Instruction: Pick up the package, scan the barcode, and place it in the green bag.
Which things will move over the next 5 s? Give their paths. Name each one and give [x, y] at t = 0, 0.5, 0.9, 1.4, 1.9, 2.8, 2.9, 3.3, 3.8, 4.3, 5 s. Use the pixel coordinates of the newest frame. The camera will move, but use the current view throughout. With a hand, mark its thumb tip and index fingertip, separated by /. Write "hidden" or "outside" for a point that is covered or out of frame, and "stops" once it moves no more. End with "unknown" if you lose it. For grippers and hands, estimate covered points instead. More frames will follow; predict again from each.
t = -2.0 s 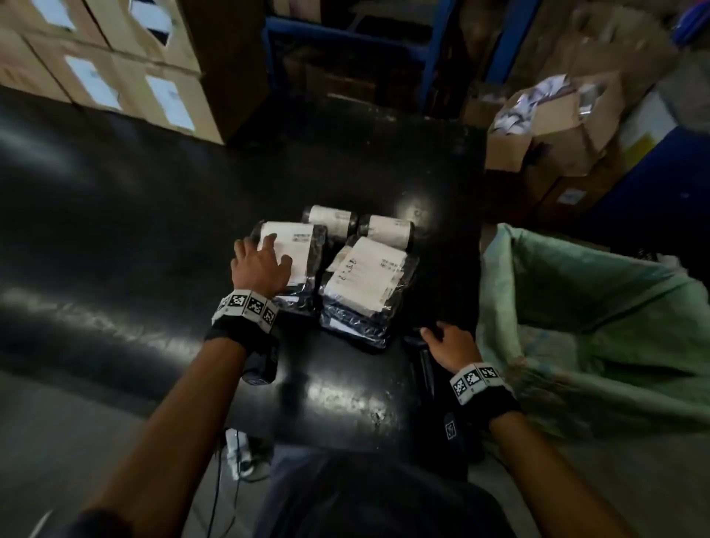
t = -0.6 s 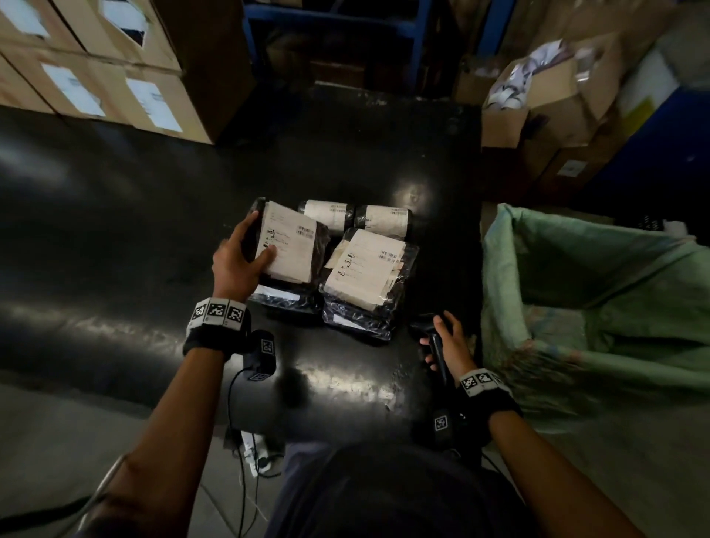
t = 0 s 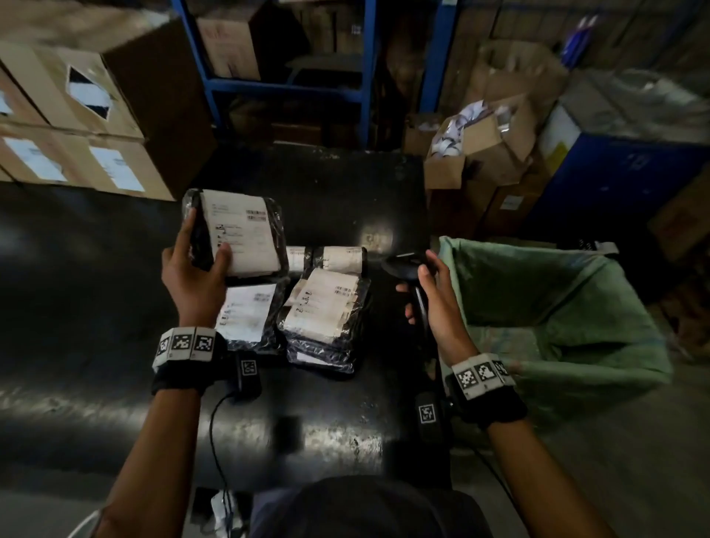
black handheld barcode scanner: [413, 283] [403, 202] [397, 206] [394, 209] [410, 225] [394, 344] [395, 345] [392, 356] stops
flat black package with white label: [236, 234] [321, 195] [339, 201] [345, 208] [337, 221] [301, 246] [305, 245] [334, 250] [387, 254] [492, 249] [480, 312]
left hand: [223, 248]/[187, 215] [310, 211]/[273, 173] [331, 218]/[292, 180] [338, 226]/[300, 187] [327, 239]/[290, 200] [290, 261]/[257, 229] [293, 261]/[262, 228] [320, 263]/[293, 231] [370, 266]/[345, 232] [456, 256]/[442, 229] [456, 309]/[452, 272]
right hand: [421, 266]/[425, 251] [426, 178]/[422, 156] [423, 177]/[413, 155] [418, 182]/[410, 159] [425, 198]/[424, 180] [391, 328]/[402, 322] [391, 332]/[402, 324] [401, 290]/[409, 265] [407, 265]/[418, 233] [513, 260]/[521, 236] [492, 310]/[494, 300]

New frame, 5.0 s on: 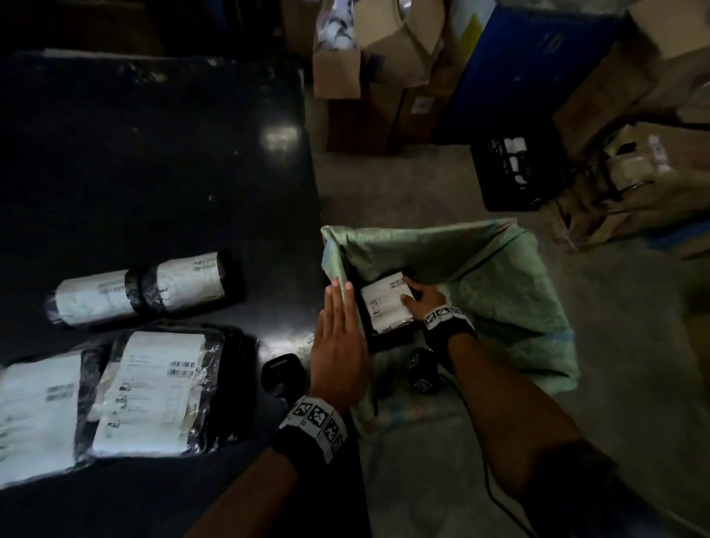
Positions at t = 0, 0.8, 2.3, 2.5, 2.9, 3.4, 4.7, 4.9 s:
black handheld barcode scanner: [285, 379] [285, 379] [285, 379] [285, 379] [290, 383] [289, 390] [236, 418] [200, 439]
flat black package with white label: [388, 304] [373, 315] [382, 343] stops
flat black package with layered white labels: [155, 390] [155, 390] [155, 390] [155, 390] [159, 395] [166, 399] [138, 345] [129, 332]
left hand: [353, 337]/[342, 288] [353, 337]/[340, 288] [111, 421]/[84, 374] [114, 413]/[86, 370] [140, 431]/[91, 364] [150, 435]/[104, 375] [112, 373]/[64, 329] [111, 360]/[49, 322]
right hand: [401, 296]/[404, 279] [380, 327]/[390, 299] [254, 421]/[281, 368] [273, 403]/[300, 365] [274, 392]/[290, 359] [273, 395]/[292, 362] [248, 430]/[253, 351] [214, 443]/[223, 352]

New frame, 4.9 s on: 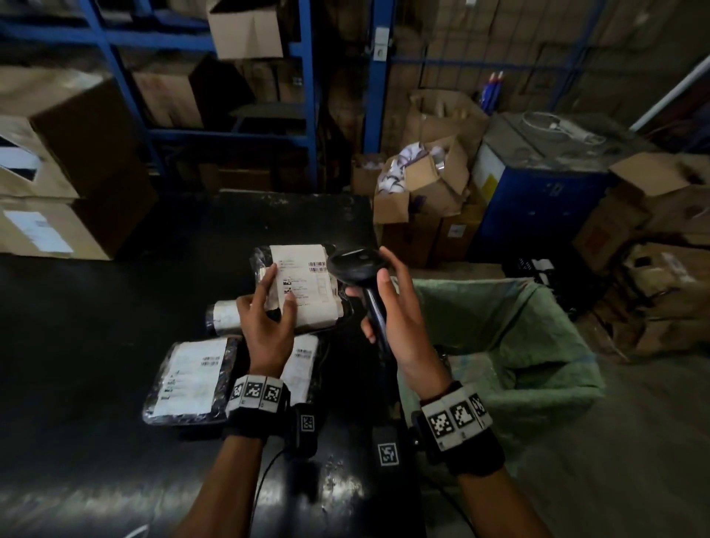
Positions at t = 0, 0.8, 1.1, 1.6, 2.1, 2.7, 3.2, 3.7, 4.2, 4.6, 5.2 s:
black handheld barcode scanner: [365, 283] [344, 300] [348, 304] [361, 338] [361, 384] [357, 398] stops
flat black package with layered white labels: [298, 286] [302, 295] [296, 298] [259, 321] [261, 319] [291, 324] [339, 319] [436, 314] [492, 336] [482, 353] [470, 362]
left hand: [290, 296]/[272, 268] [301, 305]/[276, 276] [288, 308]/[260, 279] [248, 334]/[221, 305] [248, 334]/[222, 303] [275, 334]/[252, 303] [324, 327]/[302, 291] [414, 315]/[404, 284] [435, 339]/[411, 308] [418, 354]/[403, 315] [425, 352]/[410, 316]
right hand: [379, 269]/[377, 249] [360, 290]/[358, 264] [365, 293]/[359, 270] [367, 328]/[373, 311] [359, 371]/[367, 362] [357, 347]/[359, 321] [366, 327]/[367, 294] [463, 321]/[462, 293] [510, 327]/[500, 313] [496, 348]/[491, 336] [481, 370]/[483, 351]

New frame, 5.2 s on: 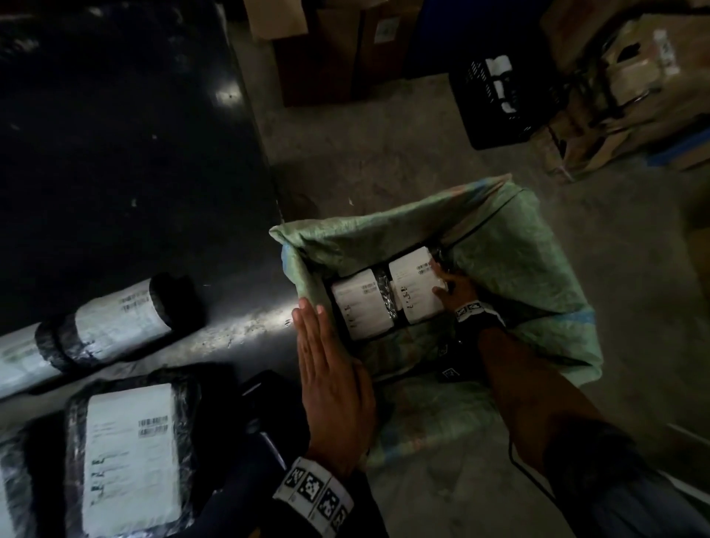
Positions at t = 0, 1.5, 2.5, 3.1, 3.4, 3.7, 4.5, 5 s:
black handheld barcode scanner: [266, 408] [266, 408] [266, 408] [275, 415] [270, 420] [263, 425] outside outside
flat black package with white label: [11, 488] [11, 488] [23, 469] [15, 482] [13, 481] outside outside [19, 422]
left hand: [352, 362]/[319, 312] [189, 500]/[196, 422] outside outside outside outside outside outside
right hand: [431, 292]/[433, 264] [268, 410]/[277, 361] [244, 448]/[252, 401] [245, 434]/[252, 397] [244, 436]/[246, 403] [247, 435]/[245, 404] outside outside

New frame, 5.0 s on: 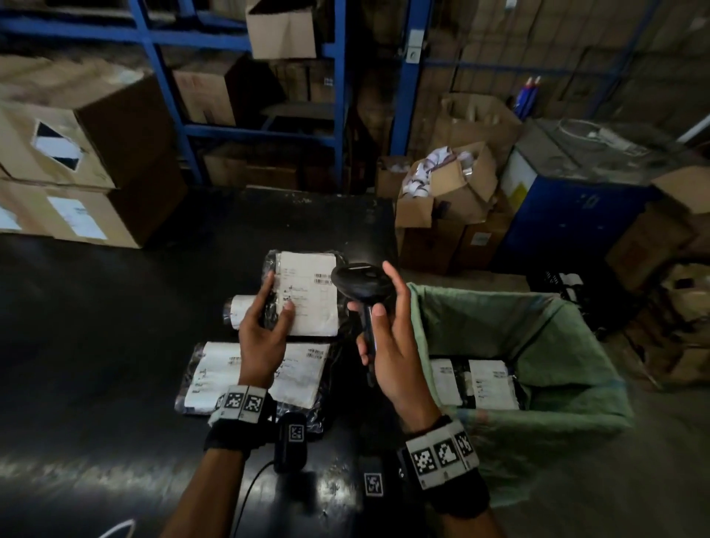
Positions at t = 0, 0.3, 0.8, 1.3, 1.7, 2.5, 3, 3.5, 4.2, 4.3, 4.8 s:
black handheld barcode scanner: [364, 297] [371, 298] [369, 305] [373, 314] [371, 343] [363, 388] [362, 399] stops
flat black package with white label: [304, 294] [323, 295] [326, 297] [303, 304] [284, 313] [289, 323] [320, 323] [359, 325] [483, 337] [481, 338] [446, 357]
left hand: [291, 305]/[273, 274] [310, 306]/[291, 276] [313, 307]/[295, 278] [288, 317]/[268, 286] [270, 327]/[250, 296] [275, 337]/[256, 304] [304, 335]/[285, 302] [341, 338]/[327, 303] [440, 344]/[423, 324] [437, 348]/[420, 323] [431, 356]/[415, 323]
right hand: [377, 301]/[387, 263] [385, 297]/[393, 260] [383, 303]/[390, 267] [387, 311]/[397, 279] [379, 339]/[384, 315] [363, 383]/[368, 360] [368, 340]/[368, 312] [383, 338]/[389, 309] [506, 338]/[499, 320] [499, 336]/[492, 322] [465, 358]/[460, 347]

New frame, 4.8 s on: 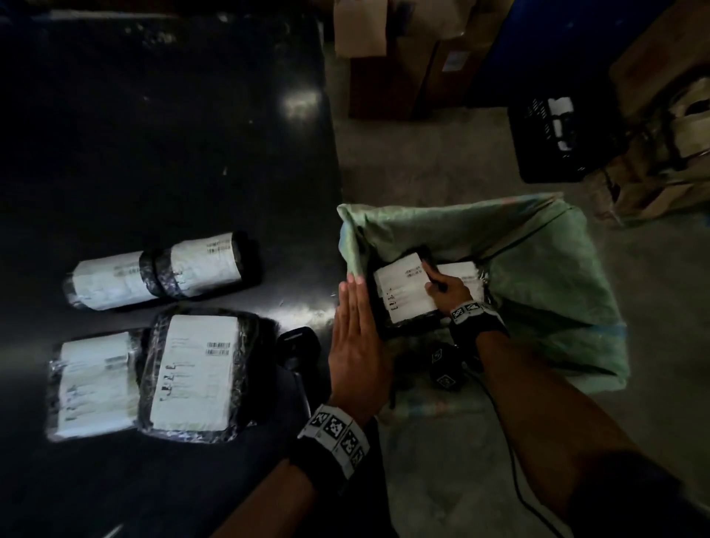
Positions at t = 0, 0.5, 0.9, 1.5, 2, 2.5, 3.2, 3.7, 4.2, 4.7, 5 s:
black handheld barcode scanner: [301, 359] [301, 359] [301, 359] [301, 359] [301, 359] [301, 359] [306, 356] [304, 358] [305, 362] [275, 354] [234, 378]
flat black package with white label: [406, 291] [396, 293] [405, 306] stops
flat black package with white label: [197, 374] [197, 374] [197, 374] [197, 374] [197, 374] [197, 374] [206, 373] [213, 369] [213, 369] [205, 348] [185, 326]
left hand: [380, 334]/[357, 284] [374, 338]/[357, 284] [374, 333]/[354, 282] [252, 368]/[252, 338] [158, 414]/[134, 372] [166, 406]/[138, 360] [175, 412]/[146, 359] [194, 404]/[152, 352] [190, 408]/[164, 355] [181, 387]/[138, 341] [164, 372]/[104, 324]
right hand: [429, 285]/[424, 267] [417, 299]/[419, 279] [419, 272]/[420, 272] [358, 340]/[354, 302] [269, 422]/[296, 366] [278, 405]/[307, 352] [285, 380]/[316, 334] [288, 384]/[317, 339] [279, 374]/[314, 330] [263, 382]/[306, 321] [220, 421]/[257, 336]

